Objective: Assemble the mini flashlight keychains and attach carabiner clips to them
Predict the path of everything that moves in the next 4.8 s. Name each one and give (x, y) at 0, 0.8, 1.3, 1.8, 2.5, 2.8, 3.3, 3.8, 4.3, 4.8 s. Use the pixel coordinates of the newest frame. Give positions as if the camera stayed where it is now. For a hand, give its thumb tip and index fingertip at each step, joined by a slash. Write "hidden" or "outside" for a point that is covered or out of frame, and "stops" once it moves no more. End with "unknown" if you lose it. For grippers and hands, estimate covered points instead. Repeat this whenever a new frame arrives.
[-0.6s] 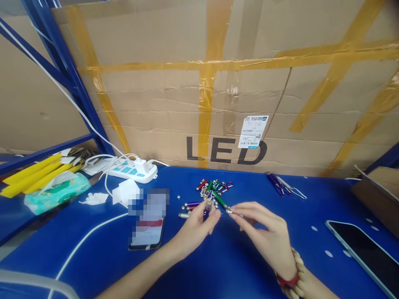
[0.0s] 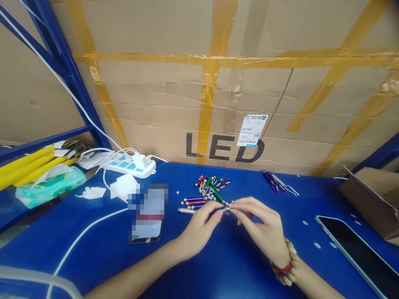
blue mini flashlight body: (218, 211) (218, 215) (211, 214) (208, 212) (219, 224) (220, 219) (221, 217) (219, 215) (220, 224) (218, 223)
small silver end cap: (229, 206) (229, 210) (222, 210) hidden hidden hidden (235, 211) (230, 214) (228, 222) hidden
left hand: (224, 210)/(229, 215) (227, 216)/(232, 216) (225, 215)/(227, 215) (220, 219)/(222, 210) (237, 233)/(237, 230) (232, 225)/(233, 227) (227, 222)/(228, 218) (225, 217)/(231, 217) (227, 226)/(230, 234) (221, 221)/(227, 224)
right hand: (234, 209)/(229, 209) (232, 212)/(226, 210) (224, 214)/(218, 209) (225, 215)/(221, 209) unknown

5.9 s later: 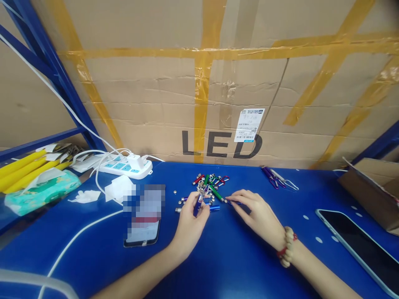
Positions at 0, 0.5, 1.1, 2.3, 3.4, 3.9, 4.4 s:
blue mini flashlight body: (199, 203) (197, 204) (203, 207) (206, 215) (214, 210) (215, 210) (220, 207)
small blue carabiner clip: (235, 201) (235, 202) (231, 196) (222, 220) (227, 205) (224, 205) (236, 195)
left hand: (211, 202)/(209, 199) (210, 203)/(203, 206) (218, 204)/(207, 208) (220, 211)/(210, 221) (217, 212)/(220, 212) (218, 211)/(221, 209) (219, 210)/(219, 209)
right hand: (234, 201)/(226, 200) (234, 204)/(233, 202) (233, 199)/(230, 199) (222, 225)/(218, 228) (231, 213)/(222, 211) (226, 214)/(218, 199) (241, 192)/(236, 200)

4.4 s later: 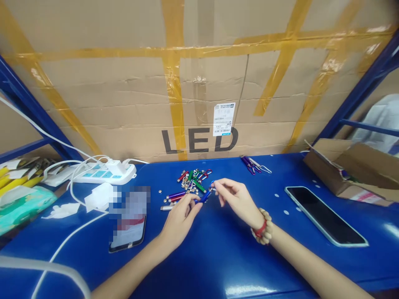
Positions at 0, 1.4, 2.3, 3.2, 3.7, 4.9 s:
blue mini flashlight body: (201, 199) (177, 202) (175, 204) (197, 213) (197, 204) (196, 213)
left hand: (200, 202)/(200, 201) (183, 200)/(179, 202) (186, 211)/(182, 203) (199, 213)/(205, 209) (202, 211)/(200, 206) (205, 217)/(208, 210)
right hand: (215, 182)/(213, 191) (220, 178)/(215, 178) (207, 196)/(207, 196) (209, 195)/(208, 197) (206, 199)/(200, 199) (204, 210)/(210, 219)

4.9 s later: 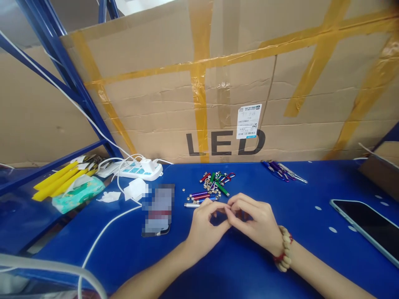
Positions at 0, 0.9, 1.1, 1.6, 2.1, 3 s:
blue mini flashlight body: (219, 212) (230, 220) (228, 219) (224, 218) (219, 209) (220, 214)
left hand: (229, 217)/(232, 210) (233, 223)/(234, 220) (230, 225)/(230, 222) (226, 223)/(226, 219) (222, 213)/(221, 211) (227, 216)/(224, 214)
right hand: (229, 208)/(235, 218) (229, 202)/(221, 194) (228, 203)/(217, 193) (229, 204)/(226, 203) (228, 205)/(228, 206) (231, 215)/(224, 212)

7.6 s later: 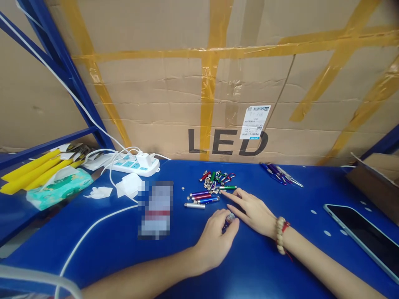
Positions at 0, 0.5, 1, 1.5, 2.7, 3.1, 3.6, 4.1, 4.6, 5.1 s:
blue mini flashlight body: (228, 221) (226, 221) (225, 220) (224, 214) (226, 223) stops
right hand: (229, 204)/(221, 192) (232, 207)/(222, 197) (233, 207)/(227, 207) (233, 209)/(230, 211) (238, 223)/(232, 219) (230, 211)/(220, 196) (228, 211)/(221, 208) (228, 214)/(221, 206) (227, 219)/(218, 214) (228, 219)/(226, 216)

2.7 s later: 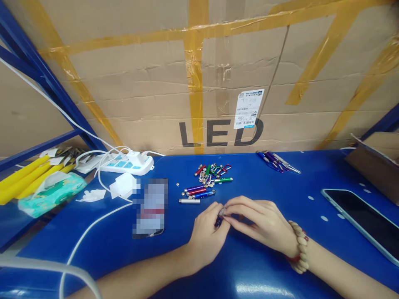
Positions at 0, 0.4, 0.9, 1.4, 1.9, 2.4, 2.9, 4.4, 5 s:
blue mini flashlight body: (219, 218) (220, 217) (220, 218) (220, 217) (221, 218) (221, 218) (217, 208) (228, 214) (227, 210)
small silver end cap: hidden hidden hidden hidden hidden hidden (233, 192) (238, 209) (237, 205)
left hand: (225, 216)/(223, 224) (227, 211)/(222, 224) (227, 212)/(221, 224) (227, 212)/(222, 223) (228, 215)/(224, 225) (226, 213)/(222, 224) (224, 206)/(224, 214) (228, 214)/(233, 215) (230, 212)/(231, 210)
right hand: (230, 218)/(224, 214) (224, 204)/(213, 191) (222, 205)/(215, 202) (222, 207)/(215, 200) (221, 213)/(213, 208) (221, 213)/(221, 209) (236, 195)/(228, 190) (236, 207)/(246, 216) (233, 208)/(245, 213)

